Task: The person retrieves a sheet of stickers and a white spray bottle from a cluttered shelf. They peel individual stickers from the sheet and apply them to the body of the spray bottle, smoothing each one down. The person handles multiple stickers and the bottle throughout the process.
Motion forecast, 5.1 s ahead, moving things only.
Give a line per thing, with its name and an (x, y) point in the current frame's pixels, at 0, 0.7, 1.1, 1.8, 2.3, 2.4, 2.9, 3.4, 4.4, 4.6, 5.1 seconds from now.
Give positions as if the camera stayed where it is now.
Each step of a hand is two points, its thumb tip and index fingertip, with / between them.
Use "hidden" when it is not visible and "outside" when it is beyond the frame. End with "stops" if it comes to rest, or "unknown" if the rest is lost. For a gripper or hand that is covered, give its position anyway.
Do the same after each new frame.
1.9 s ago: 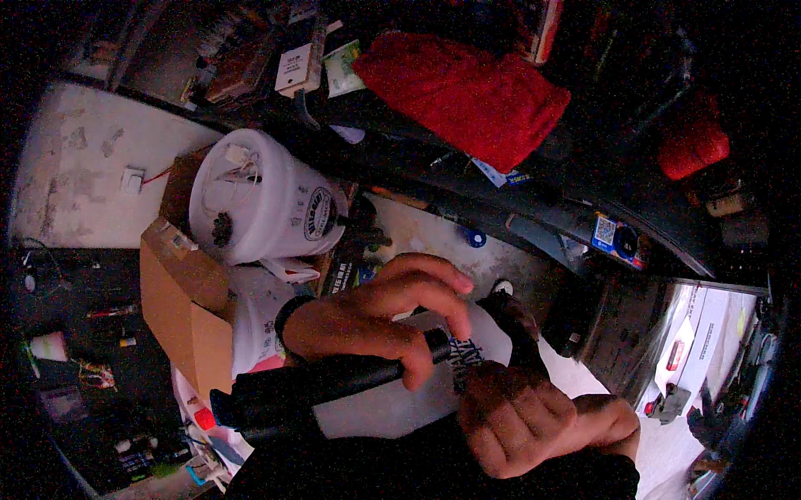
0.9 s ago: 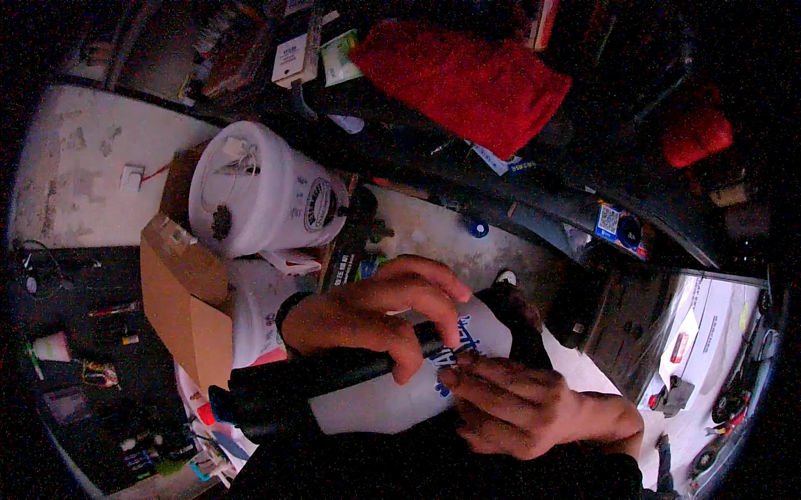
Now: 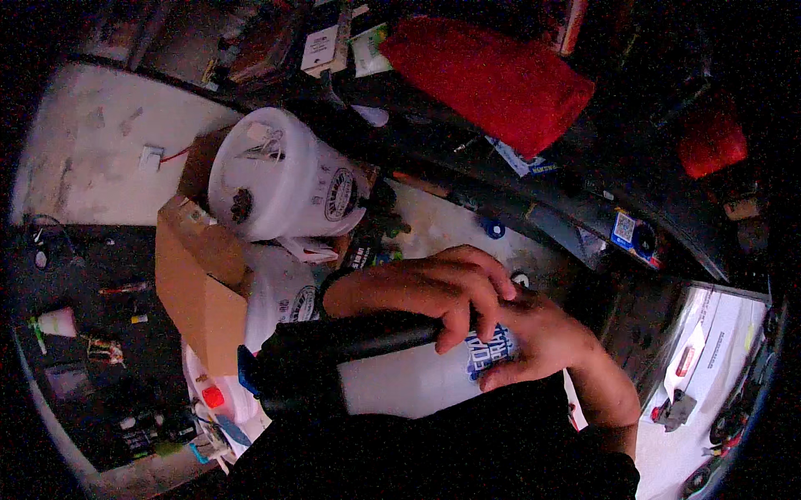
white foam sprayer with black handle and blue nozzle: (388, 370) (397, 368) (401, 349) (427, 247) (219, 482) (209, 499) outside (146, 499) (89, 438) (87, 432) (85, 426)
left hand: (436, 363)/(435, 349) (434, 361)/(433, 348) (431, 325)/(423, 316) (371, 277)/(357, 251) outside/(238, 499) outside outside (138, 490)/(129, 499) (106, 444)/(97, 438) (101, 439)/(94, 430) (97, 433)/(91, 424)
right hand: (483, 392)/(461, 315) (485, 369)/(473, 310) (502, 340)/(481, 300) (513, 340)/(487, 237) (324, 499)/(264, 422) (282, 498)/(233, 451) outside (119, 492)/(123, 492) (76, 423)/(75, 418) (80, 420)/(71, 406) (77, 412)/(71, 405)

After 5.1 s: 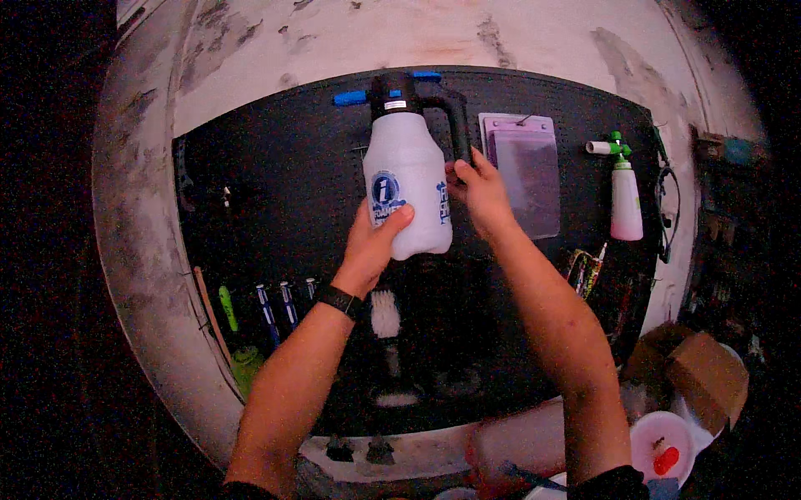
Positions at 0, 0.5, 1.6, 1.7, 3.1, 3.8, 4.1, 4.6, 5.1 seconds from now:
white foam sprayer with black handle and blue nozzle: (407, 166) (404, 172) (427, 191) (425, 192) hidden hidden hidden hidden hidden
left hand: (409, 208)/(397, 193) (409, 205)/(400, 196) (415, 224)/(389, 220) (410, 224)/(385, 219) unknown
right hand: (457, 162)/(456, 149) (450, 165)/(458, 153) (469, 187)/(477, 177) (469, 188)/(477, 178) unknown

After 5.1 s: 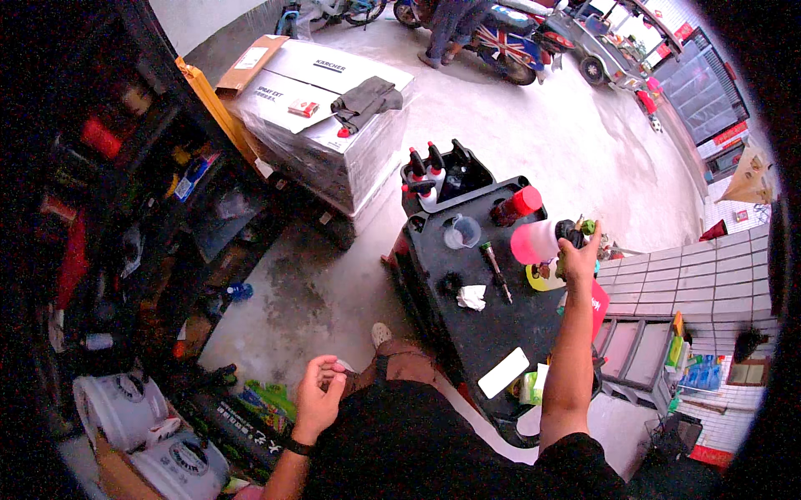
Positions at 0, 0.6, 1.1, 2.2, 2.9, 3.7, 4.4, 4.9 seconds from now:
pump spray bottle with pink liquid and green-black top: (547, 240) (284, 295) (58, 284) (82, 173) (80, 189) stops
left hand: (342, 376)/(334, 359) (330, 333)/(267, 267) (78, 279)/(61, 270) (85, 181)/(69, 188) (67, 278)/(65, 273) (62, 305)/(58, 301) unknown
right hand: (561, 243)/(594, 222) (318, 336)/(306, 249) (52, 300)/(31, 258) (101, 142)/(108, 128) (94, 200)/(88, 173) (94, 199)/(93, 198) unknown

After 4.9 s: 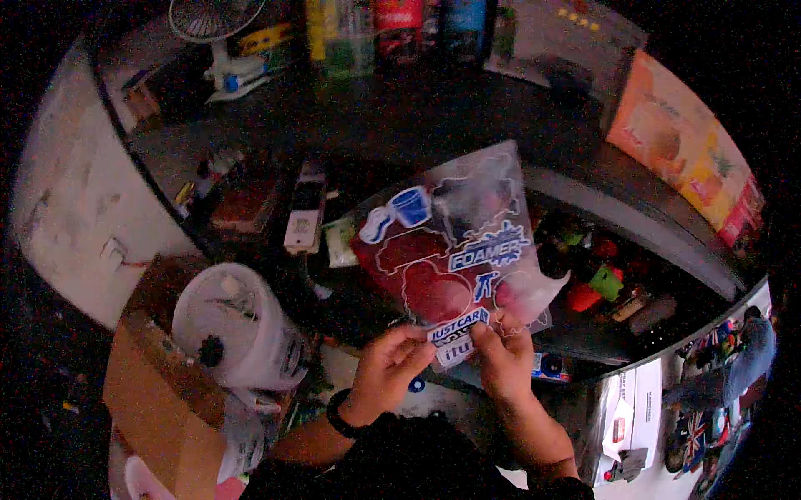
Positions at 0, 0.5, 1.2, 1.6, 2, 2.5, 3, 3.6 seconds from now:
clear sheet of blue and white stickers: (453, 250) (436, 278) (440, 286) (432, 309) (432, 322) (439, 320) (451, 324) (457, 355)
left hand: (426, 350)/(427, 332) (403, 301)/(414, 287) (420, 315)/(427, 305) (432, 334)/(437, 323) (429, 342)/(432, 329) (437, 339)/(441, 328) (436, 339)/(437, 329) (443, 345)/(446, 333)
right hand: (472, 328)/(475, 327) (457, 349)/(460, 349) (457, 331)/(472, 308) (441, 341)/(454, 323) (450, 345)/(453, 336) (453, 340)/(458, 329) (459, 336)/(478, 306) (477, 323)/(476, 304)

